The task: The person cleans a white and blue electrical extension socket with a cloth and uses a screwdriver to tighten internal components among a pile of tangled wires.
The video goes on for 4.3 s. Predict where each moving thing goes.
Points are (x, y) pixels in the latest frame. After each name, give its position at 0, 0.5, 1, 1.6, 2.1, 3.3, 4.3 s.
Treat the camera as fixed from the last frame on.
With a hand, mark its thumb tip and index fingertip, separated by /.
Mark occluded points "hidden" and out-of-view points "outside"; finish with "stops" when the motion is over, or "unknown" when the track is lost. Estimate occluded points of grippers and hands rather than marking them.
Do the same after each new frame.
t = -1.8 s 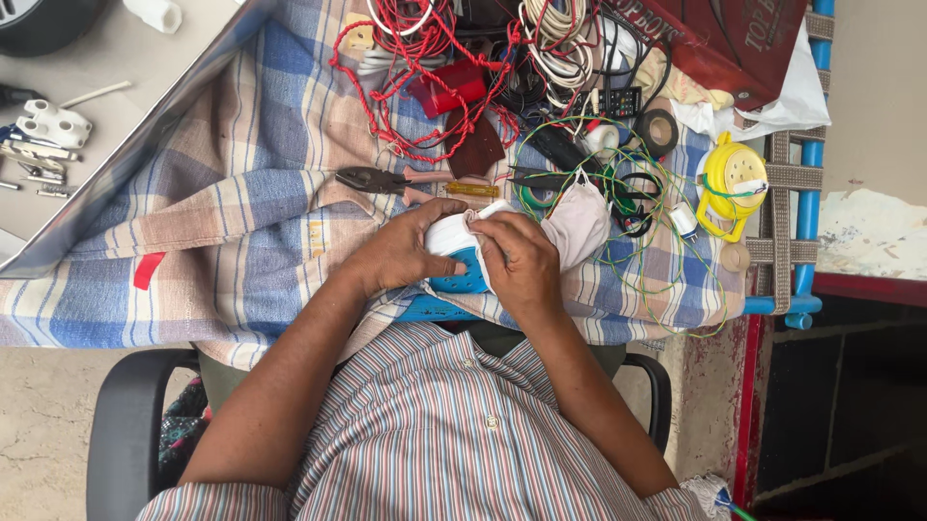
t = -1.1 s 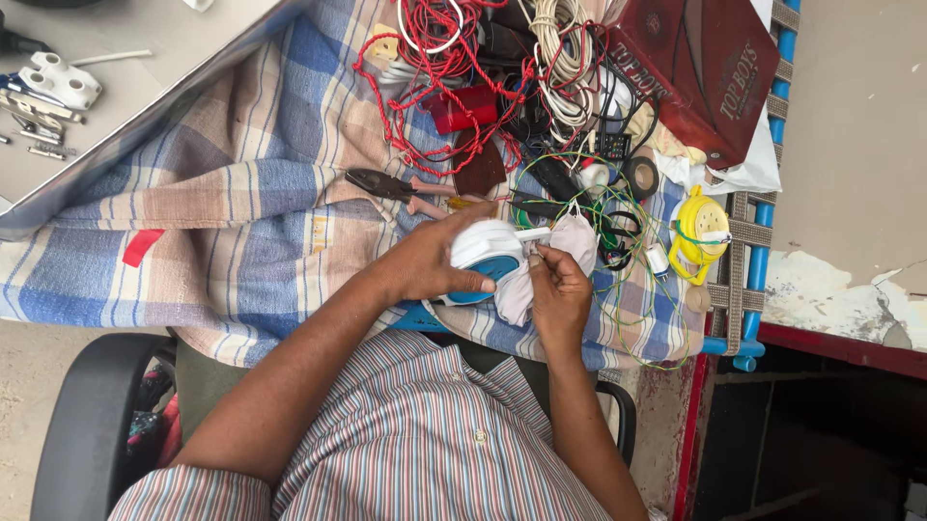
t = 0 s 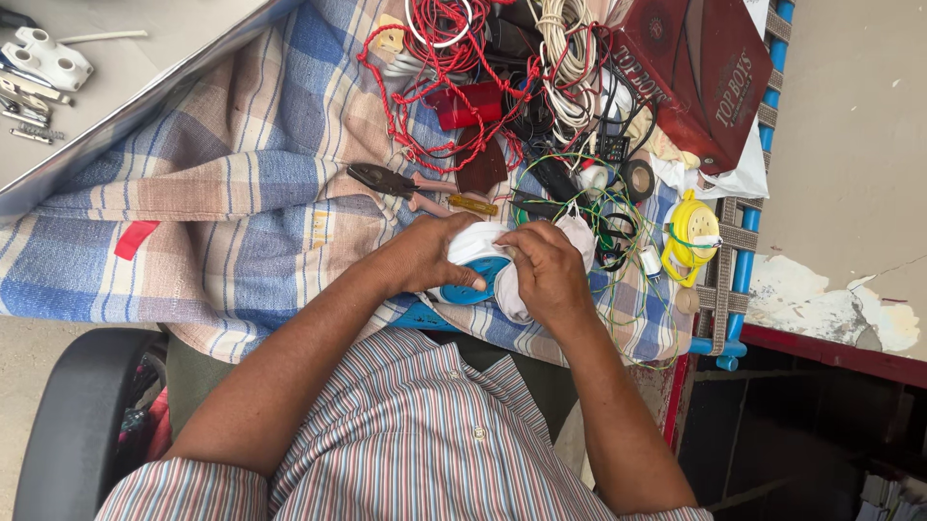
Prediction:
pale pinkish-white cleaning cloth: (510, 292) (509, 287) (541, 278) (533, 291) (520, 291) (526, 290) (530, 290)
right hand: (509, 244)/(497, 236) (516, 249)/(504, 238) (561, 244)/(553, 235) (523, 247)/(517, 233) (498, 244)/(496, 236) (509, 246)/(504, 237) (523, 249)/(511, 243)

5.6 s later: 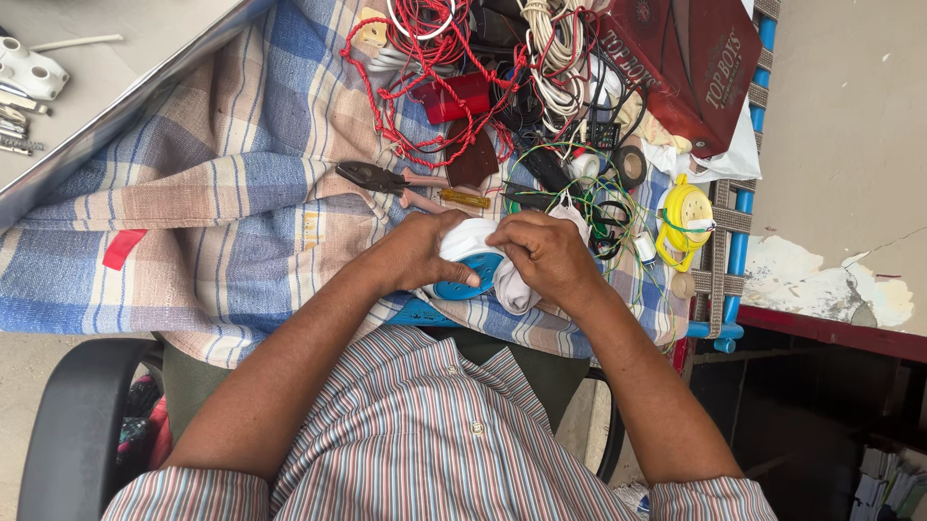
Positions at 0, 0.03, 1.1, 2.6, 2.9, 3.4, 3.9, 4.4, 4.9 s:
pale pinkish-white cleaning cloth: (513, 287) (515, 287) (504, 287) (538, 267) (514, 287) (513, 284) (479, 246) (486, 279) (490, 295)
right hand: (504, 245)/(495, 238) (504, 245)/(496, 238) (486, 240)/(476, 231) (547, 221)/(530, 208) (527, 258)/(513, 242) (524, 254)/(508, 239) (486, 261)/(473, 245) (494, 261)/(488, 244) (502, 260)/(499, 248)

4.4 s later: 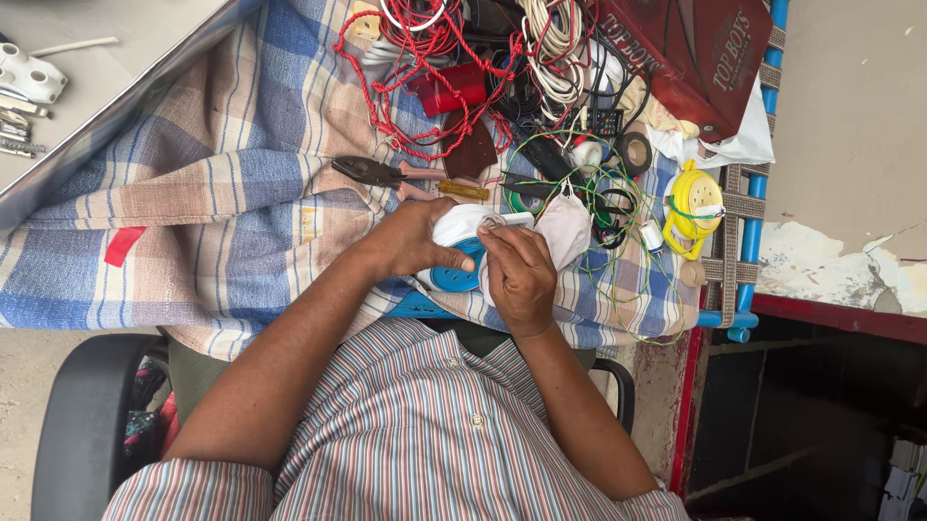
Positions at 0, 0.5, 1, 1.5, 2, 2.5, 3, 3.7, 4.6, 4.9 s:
pale pinkish-white cleaning cloth: (488, 269) (492, 285) (494, 285) (490, 272) (492, 284) (496, 292) (487, 230) (490, 285) (500, 282) (508, 271)
left hand: (471, 273)/(466, 214) (471, 274)/(465, 217) (472, 274)/(467, 215) (474, 273)/(467, 214) (474, 272)/(467, 212) (474, 272)/(467, 218) (473, 271)/(468, 216) (468, 274)/(458, 214) (459, 254)/(449, 175) (462, 265)/(461, 183)
right hand: (497, 251)/(490, 234) (505, 250)/(501, 238) (508, 251)/(503, 238) (498, 249)/(493, 233) (506, 252)/(503, 238) (509, 256)/(510, 243) (487, 252)/(478, 235) (501, 251)/(494, 239) (499, 259)/(500, 246) (495, 218)/(489, 201)

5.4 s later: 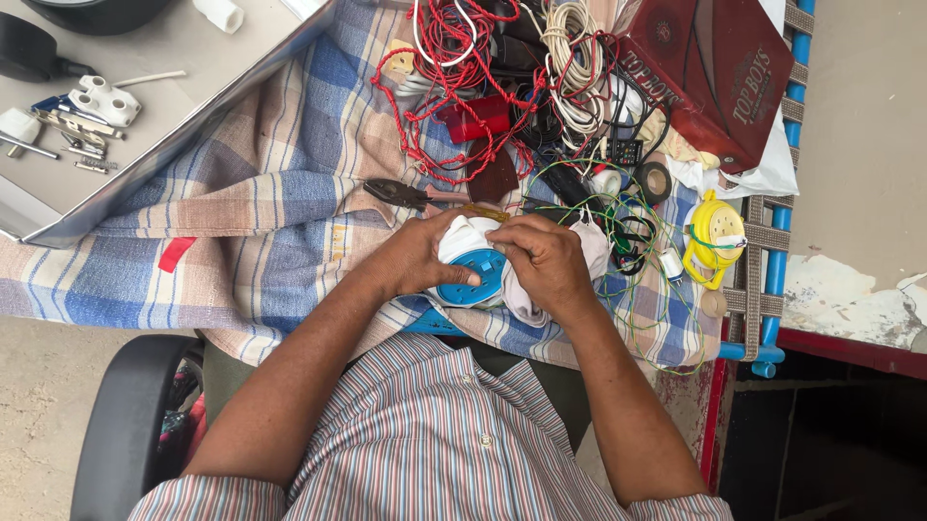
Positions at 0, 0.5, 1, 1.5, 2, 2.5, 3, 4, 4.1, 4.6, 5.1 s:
white and blue round extension socket reel: (469, 265) (466, 265) (466, 267) (463, 259) (464, 264) (486, 232) (462, 273) (457, 260) (458, 263) stops
pale pinkish-white cleaning cloth: (519, 297) (514, 293) (518, 295) (516, 291) (517, 289) (539, 266) (512, 299) (526, 307) (526, 307) (563, 293) (508, 288)
left hand: (478, 287)/(480, 216) (476, 286)/(475, 223) (472, 288)/(471, 222) (473, 279)/(436, 189) (407, 346)/(402, 338) (339, 415)/(342, 408) (459, 280)/(434, 226) (457, 265)/(428, 222) (456, 266)/(427, 223) (458, 283)/(435, 228) (457, 292)/(438, 225)
right hand: (498, 241)/(489, 229) (493, 241)/(487, 231) (499, 241)/(493, 233) (487, 240)/(488, 229) (486, 253)/(496, 228) (524, 210)/(529, 189) (478, 243)/(478, 224) (476, 363)/(462, 352) (475, 364)/(455, 346) (573, 271)/(578, 257) (488, 253)/(480, 236)

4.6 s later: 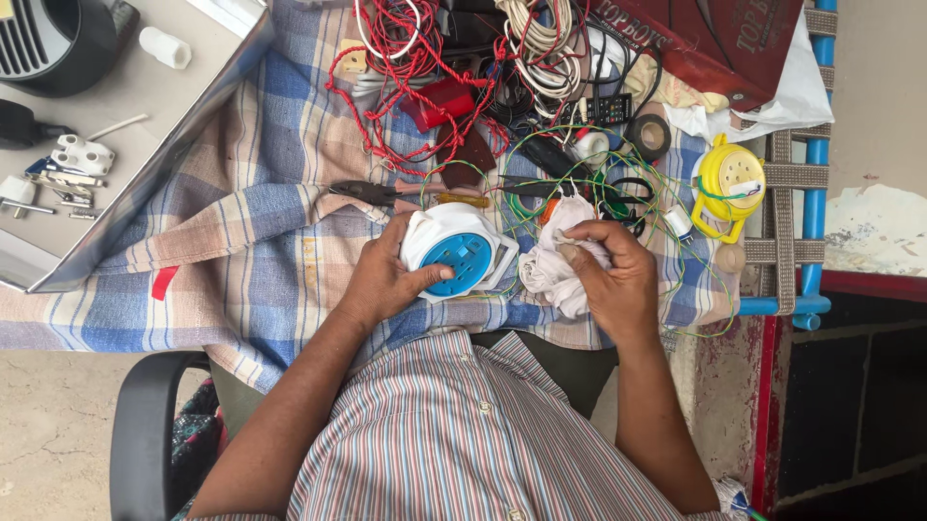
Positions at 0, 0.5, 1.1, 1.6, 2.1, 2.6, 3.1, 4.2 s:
pale pinkish-white cleaning cloth: (556, 272) (498, 273) (492, 280) (486, 279) (495, 278) (490, 280) (495, 278) (502, 273)
right hand: (566, 248)/(569, 233) (475, 239)/(464, 223) (467, 240)/(464, 229) (465, 240)/(458, 231) (477, 238)/(472, 229) (463, 238)/(458, 227) (480, 236)/(474, 227) (491, 232)/(483, 221)

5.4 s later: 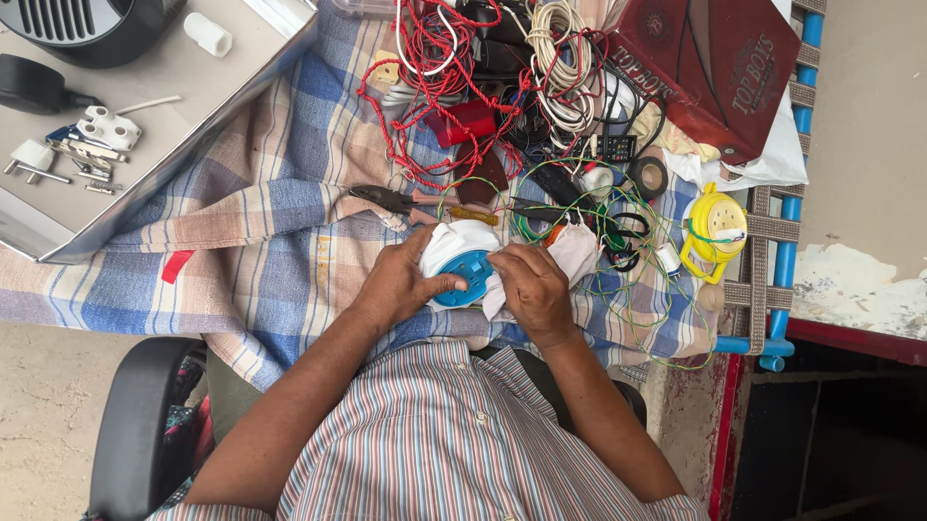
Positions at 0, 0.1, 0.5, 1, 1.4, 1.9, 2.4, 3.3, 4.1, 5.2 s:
pale pinkish-white cleaning cloth: (495, 295) (497, 294) (503, 288) (498, 297) (526, 283) (511, 286) (505, 290) (497, 284) (508, 292) (505, 288)
left hand: (466, 287)/(442, 227) (468, 285)/(445, 226) (467, 291)/(442, 224) (466, 281)/(449, 210) (465, 276)/(450, 220) (468, 281)/(454, 221) (466, 279)/(454, 222) (467, 283)/(456, 227) stops
right hand: (497, 264)/(491, 251) (475, 267)/(466, 254) (504, 251)/(502, 239) (496, 268)/(496, 257) (524, 248)/(528, 224) (504, 248)/(491, 233) (489, 243)/(482, 230) (472, 251)/(464, 239) (487, 254)/(482, 236) (493, 256)/(493, 245)

